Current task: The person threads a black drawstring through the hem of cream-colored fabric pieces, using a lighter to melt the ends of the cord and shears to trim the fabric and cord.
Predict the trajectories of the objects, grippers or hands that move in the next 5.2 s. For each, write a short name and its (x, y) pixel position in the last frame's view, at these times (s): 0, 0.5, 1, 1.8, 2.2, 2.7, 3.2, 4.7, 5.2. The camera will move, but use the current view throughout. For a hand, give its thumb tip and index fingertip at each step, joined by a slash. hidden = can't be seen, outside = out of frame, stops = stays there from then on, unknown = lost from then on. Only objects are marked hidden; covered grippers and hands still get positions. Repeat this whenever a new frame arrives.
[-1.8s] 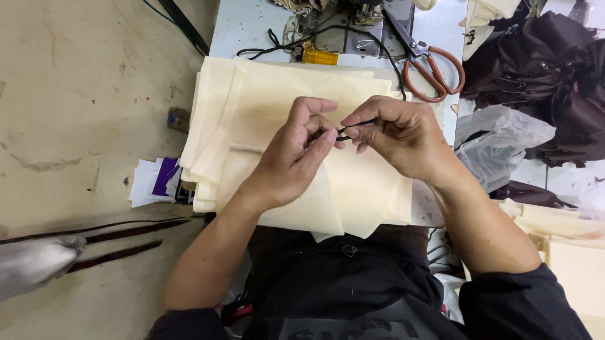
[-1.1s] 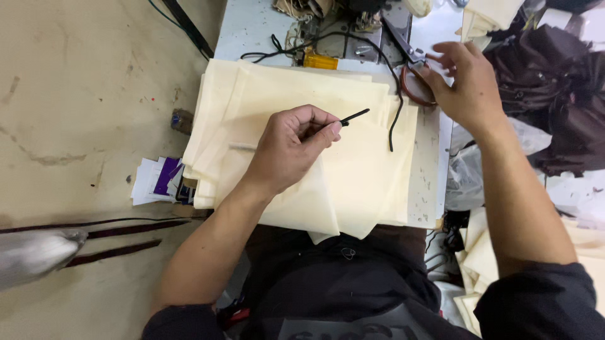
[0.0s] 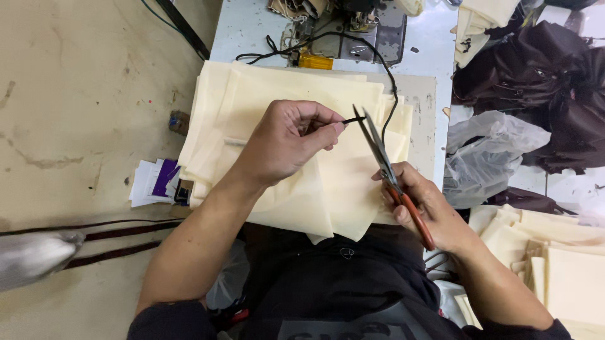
red-handled shears: (392, 184) (394, 189) (437, 48) (422, 42) stops
cream fabric pouch: (295, 194) (299, 200) (292, 202) (292, 208) (296, 209) (302, 208) (304, 208) (339, 221) (344, 221)
black pouch drawstring: (349, 121) (353, 131) (334, 114) (339, 129) (348, 140) (353, 138) (356, 141) (349, 175) (354, 178)
left hand: (339, 131)/(344, 127) (343, 140)/(350, 138) (332, 125)/(330, 120) (334, 138)/(336, 130) (334, 145)/(338, 143) (342, 136)/(343, 141) (350, 139)/(351, 143) (356, 187)/(346, 176) (354, 184)/(349, 180)
right hand: (393, 210)/(379, 186) (378, 201)/(378, 190) (436, 61)/(443, 59) (332, 143)/(336, 136) (344, 144)/(342, 128) (345, 150)/(345, 127) (356, 144)/(356, 140) (359, 183)/(363, 177) (370, 186)/(359, 170)

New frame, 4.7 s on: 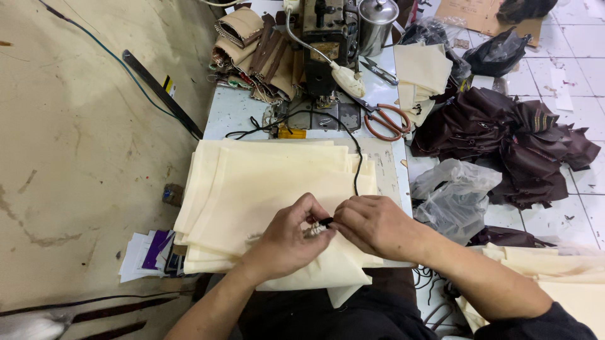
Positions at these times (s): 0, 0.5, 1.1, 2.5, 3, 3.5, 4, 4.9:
cream fabric pouch: (321, 264) (326, 265) (324, 264) (324, 256) (319, 252) (319, 253) (318, 252) (298, 252)
black pouch drawstring: (325, 222) (330, 224) (324, 224) (331, 209) (325, 204) (323, 203) (328, 204) (323, 218)
left hand: (333, 232)/(323, 223) (331, 229)/(326, 226) (322, 228)/(322, 222) (328, 218)/(330, 210) (322, 208)/(325, 203) (320, 209)/(322, 205) (323, 210)/(323, 203) (322, 219)/(325, 219)
right hand: (334, 227)/(337, 222) (343, 229)/(333, 216) (334, 220)/(330, 222) (339, 206)/(337, 205) (329, 208)/(330, 207) (329, 205)/(329, 204) (336, 203)/(336, 203) (326, 223)/(325, 207)

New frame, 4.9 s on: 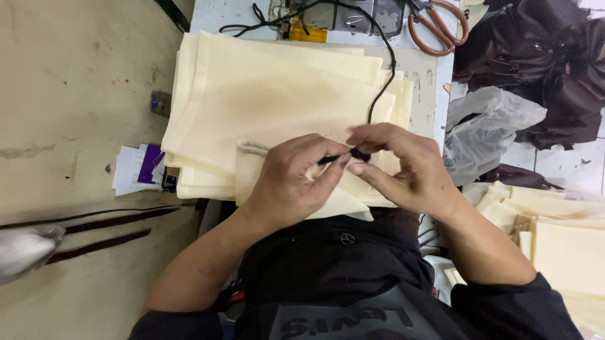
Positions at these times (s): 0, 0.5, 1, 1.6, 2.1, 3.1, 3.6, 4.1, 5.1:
yellow lighter: (307, 34) (307, 34) (296, 32) (349, 16) (367, 92) (351, 103) (353, 98) (371, 77) (354, 110)
cream fabric pouch: (312, 194) (313, 191) (284, 179) (286, 166) (291, 162) (296, 168) (296, 166) (294, 165) (303, 150)
black pouch drawstring: (348, 156) (341, 156) (295, 91) (295, 80) (313, 82) (319, 98) (324, 97) (320, 95) (330, 83)
left hand: (345, 156)/(349, 157) (331, 157)/(331, 161) (291, 102)/(292, 103) (292, 83)/(303, 82) (309, 88)/(320, 88) (316, 102)/(324, 106) (318, 98)/(324, 109) (317, 100)/(323, 99) (313, 90)/(326, 77)
right hand: (350, 162)/(352, 141) (358, 154)/(353, 154) (305, 48)/(304, 24) (360, 39)/(349, 21) (366, 86)/(349, 84) (347, 88)/(344, 120) (357, 81)/(348, 116) (347, 91)/(344, 88) (352, 94)/(348, 126)

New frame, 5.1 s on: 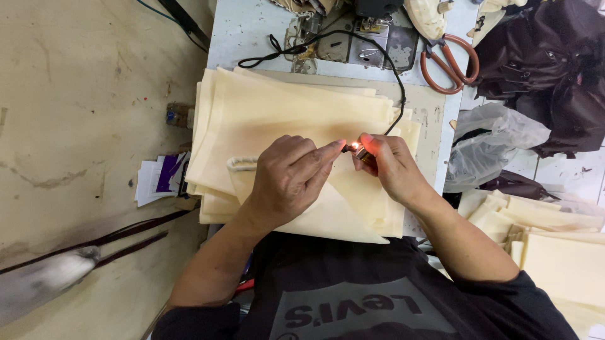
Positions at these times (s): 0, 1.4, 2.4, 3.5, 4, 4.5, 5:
yellow lighter: (365, 155) (369, 154) hidden (384, 88) stops
cream fabric pouch: (320, 208) (313, 212) (318, 213) (341, 231) (341, 200) (347, 205) (341, 200)
black pouch drawstring: (346, 148) (341, 148) (324, 139) hidden hidden (451, 148) (492, 133)
left hand: (331, 152)/(343, 143) (336, 150)/(341, 160) (312, 155)/(317, 118) (317, 179)/(326, 179) (272, 165)/(247, 155) (283, 156)/(296, 144) (274, 137)/(271, 126)
right hand: (364, 138)/(359, 165) (368, 135)/(358, 159) (351, 62)/(359, 55) (364, 216)/(354, 191) (402, 170)/(417, 156) (431, 166)/(421, 142) (449, 175)/(459, 130)

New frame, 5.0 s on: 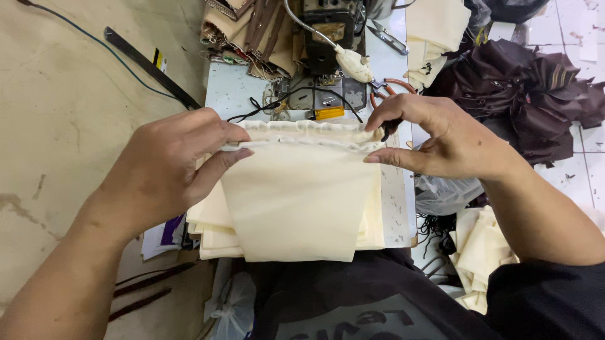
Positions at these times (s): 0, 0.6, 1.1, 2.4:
cream fabric pouch: (299, 194) (298, 214) (283, 206) (275, 202)
black pouch drawstring: (389, 127) (355, 134) (329, 134) (347, 127)
left hand: (243, 153)/(241, 146) (313, 187)/(318, 149) (301, 168)/(283, 167) (251, 142)/(246, 150)
right hand: (376, 165)/(371, 130) (345, 171)/(337, 163) (347, 196)/(328, 137) (345, 152)/(352, 136)

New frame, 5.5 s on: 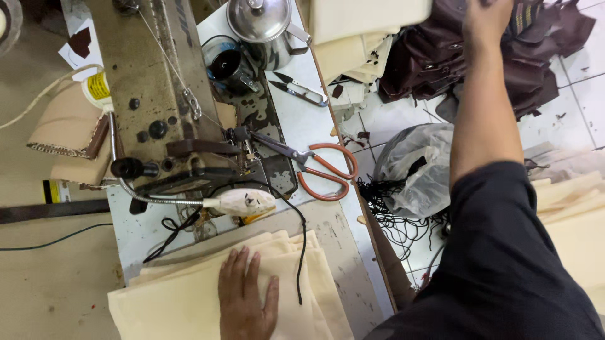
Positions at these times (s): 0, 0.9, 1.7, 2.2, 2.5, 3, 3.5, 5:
loose black cord: hidden hidden outside outside outside (206, 309) outside outside
left hand: (275, 278)/(257, 256) outside outside outside outside outside outside outside
right hand: (473, 2)/(484, 1) outside/(377, 334) outside unknown

